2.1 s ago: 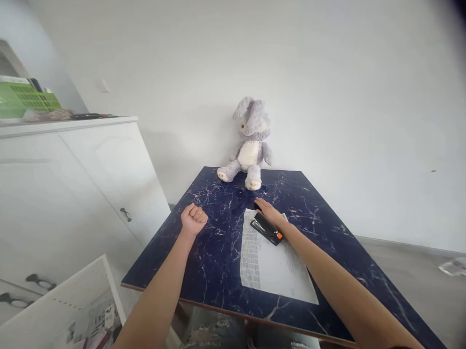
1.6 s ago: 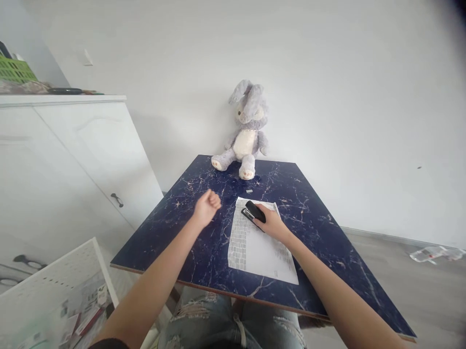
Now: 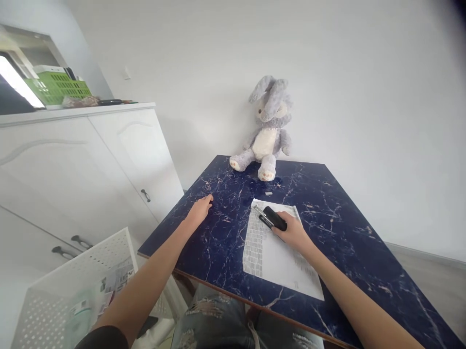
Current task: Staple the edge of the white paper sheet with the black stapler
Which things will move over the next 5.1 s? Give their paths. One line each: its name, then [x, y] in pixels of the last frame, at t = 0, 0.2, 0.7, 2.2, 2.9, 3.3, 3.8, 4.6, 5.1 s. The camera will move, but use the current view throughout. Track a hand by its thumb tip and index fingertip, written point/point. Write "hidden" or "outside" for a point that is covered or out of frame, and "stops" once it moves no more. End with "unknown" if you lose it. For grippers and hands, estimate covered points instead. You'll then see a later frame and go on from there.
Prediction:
black stapler: [272, 218] [270, 218] [269, 219] [264, 229] [264, 229] [261, 226] [261, 231] [219, 222] [272, 226]
small strip of staples: [269, 193] [269, 193] [269, 193] [247, 228] [248, 219] hidden hidden hidden hidden
left hand: [212, 205]/[211, 201] [210, 204]/[213, 202] [261, 191]/[263, 191] [247, 228]/[251, 228] [247, 220]/[248, 218] [246, 226]/[249, 225] [240, 231]/[246, 230] [184, 188]/[189, 192] [199, 191]/[202, 194]
right hand: [275, 227]/[272, 219] [274, 227]/[272, 220] [274, 228]/[272, 221] [267, 236]/[264, 232] [267, 236]/[264, 231] [267, 236]/[263, 230] [266, 239]/[267, 236] [219, 230]/[221, 226] [269, 227]/[273, 226]

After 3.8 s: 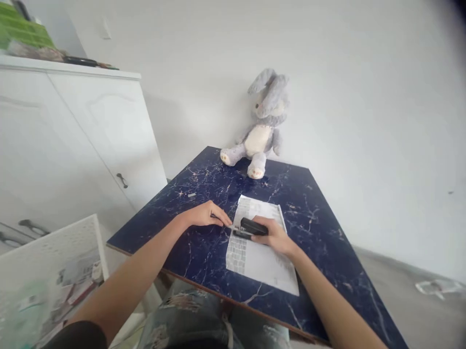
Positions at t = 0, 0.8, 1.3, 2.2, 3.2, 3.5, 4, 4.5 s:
black stapler: [251, 229] [206, 217] [260, 225] [271, 237] [287, 219] [288, 228] [283, 230] [286, 225]
white paper sheet: [260, 246] [260, 246] [260, 246] [259, 246] [248, 239] [247, 239] [236, 240] [241, 241]
left hand: [231, 228]/[237, 227] [175, 177]/[180, 182] [191, 182]/[194, 186] [206, 192]/[206, 191] [230, 213]/[234, 205] [261, 232]/[263, 215] [260, 235]/[265, 217] [266, 237]/[272, 219]
right hand: [256, 238]/[257, 235] [209, 225]/[211, 221] [260, 226]/[264, 225] [263, 245]/[270, 232] [283, 220]/[281, 217] [290, 233]/[287, 230] [286, 235]/[283, 233] [284, 236]/[279, 231]

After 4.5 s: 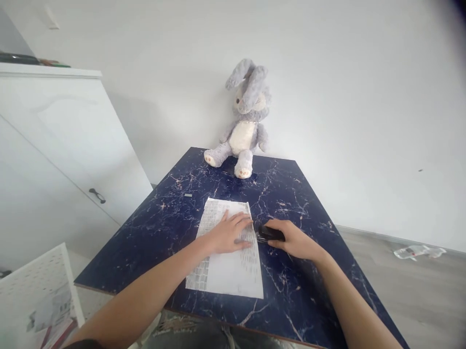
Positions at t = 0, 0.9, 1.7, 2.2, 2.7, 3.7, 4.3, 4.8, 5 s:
black stapler: [270, 235] [254, 230] [262, 235] [218, 221] [232, 252] [232, 252] [251, 233] [239, 236] [240, 234]
small strip of staples: [188, 195] [188, 195] [188, 195] [188, 195] [188, 195] [232, 201] stops
left hand: [252, 248]/[257, 226] [256, 258]/[257, 229] [255, 258]/[254, 228] [183, 185]/[189, 191] [140, 188]/[145, 199] [167, 182]/[166, 195] [221, 214]/[224, 214] stops
right hand: [270, 244]/[264, 239] [258, 219]/[254, 226] [263, 240]/[263, 234] [225, 224]/[229, 224] [223, 225]/[226, 217] [236, 199]/[238, 199] [252, 233]/[263, 225] [240, 240]/[239, 230] [237, 242]/[237, 232]

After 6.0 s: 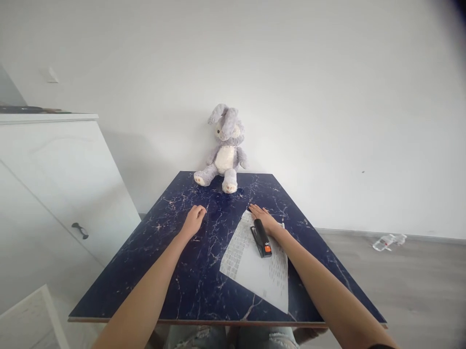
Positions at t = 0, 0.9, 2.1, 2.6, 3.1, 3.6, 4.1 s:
black stapler: [261, 238] [261, 238] [261, 238] [261, 238] [224, 236] [224, 234] [221, 225]
white paper sheet: [257, 262] [234, 266] [195, 254] [222, 261] [227, 256] stops
left hand: [205, 210]/[207, 214] [209, 212]/[213, 214] [173, 214]/[177, 213] [203, 220]/[211, 219] [209, 225]/[214, 222] [202, 215]/[208, 217] [214, 218]/[217, 220]
right hand: [254, 215]/[249, 207] [221, 218]/[219, 208] [194, 220]/[188, 212] [218, 216]/[213, 215] [232, 242]/[225, 236] [225, 240]/[222, 231] [229, 233]/[217, 226]

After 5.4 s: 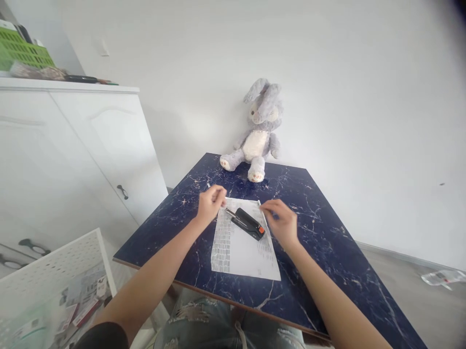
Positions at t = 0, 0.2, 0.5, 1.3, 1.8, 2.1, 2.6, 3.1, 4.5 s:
small strip of staples: [259, 204] [285, 207] [290, 206] stops
left hand: [226, 194]/[226, 193] [209, 185]/[212, 182] [209, 186]/[212, 186] [231, 211]/[235, 208] [233, 215]/[234, 214] [232, 216]/[234, 215] [227, 198]/[231, 199] [234, 210]/[234, 210] [240, 228]/[242, 217]
right hand: [266, 210]/[261, 208] [285, 208]/[285, 205] [291, 208]/[291, 205] [244, 227]/[240, 215] [245, 227]/[240, 216] [245, 227]/[240, 216] [246, 226]/[241, 215] [246, 226]/[241, 216] [247, 229]/[244, 223]

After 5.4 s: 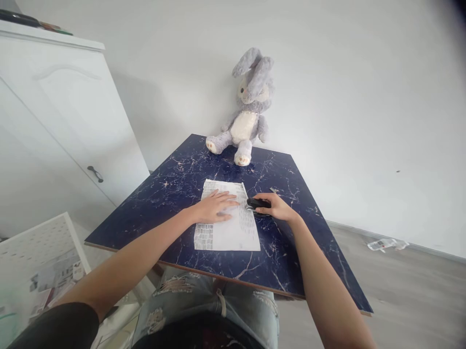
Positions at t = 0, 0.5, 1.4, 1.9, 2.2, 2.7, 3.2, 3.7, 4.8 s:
black stapler: [258, 205] [242, 212] [259, 215] [215, 191] [255, 210] [258, 207] [256, 200] [261, 213] [261, 213]
white paper sheet: [226, 217] [226, 217] [226, 217] [219, 220] [256, 239] [257, 242] [257, 242] [257, 242] [190, 215]
left hand: [230, 217]/[237, 203] [230, 225]/[238, 204] [228, 228]/[236, 202] [200, 172]/[203, 180] [208, 176]/[209, 183] [201, 171]/[200, 181] [205, 173]/[203, 183] [206, 174]/[204, 185] [133, 159]/[141, 175]
right hand: [256, 210]/[252, 204] [242, 196]/[240, 204] [258, 222]/[258, 217] [219, 195]/[219, 190] [254, 211]/[258, 208] [270, 189]/[265, 191] [251, 207]/[262, 199] [274, 199]/[272, 197] [190, 176]/[185, 168]

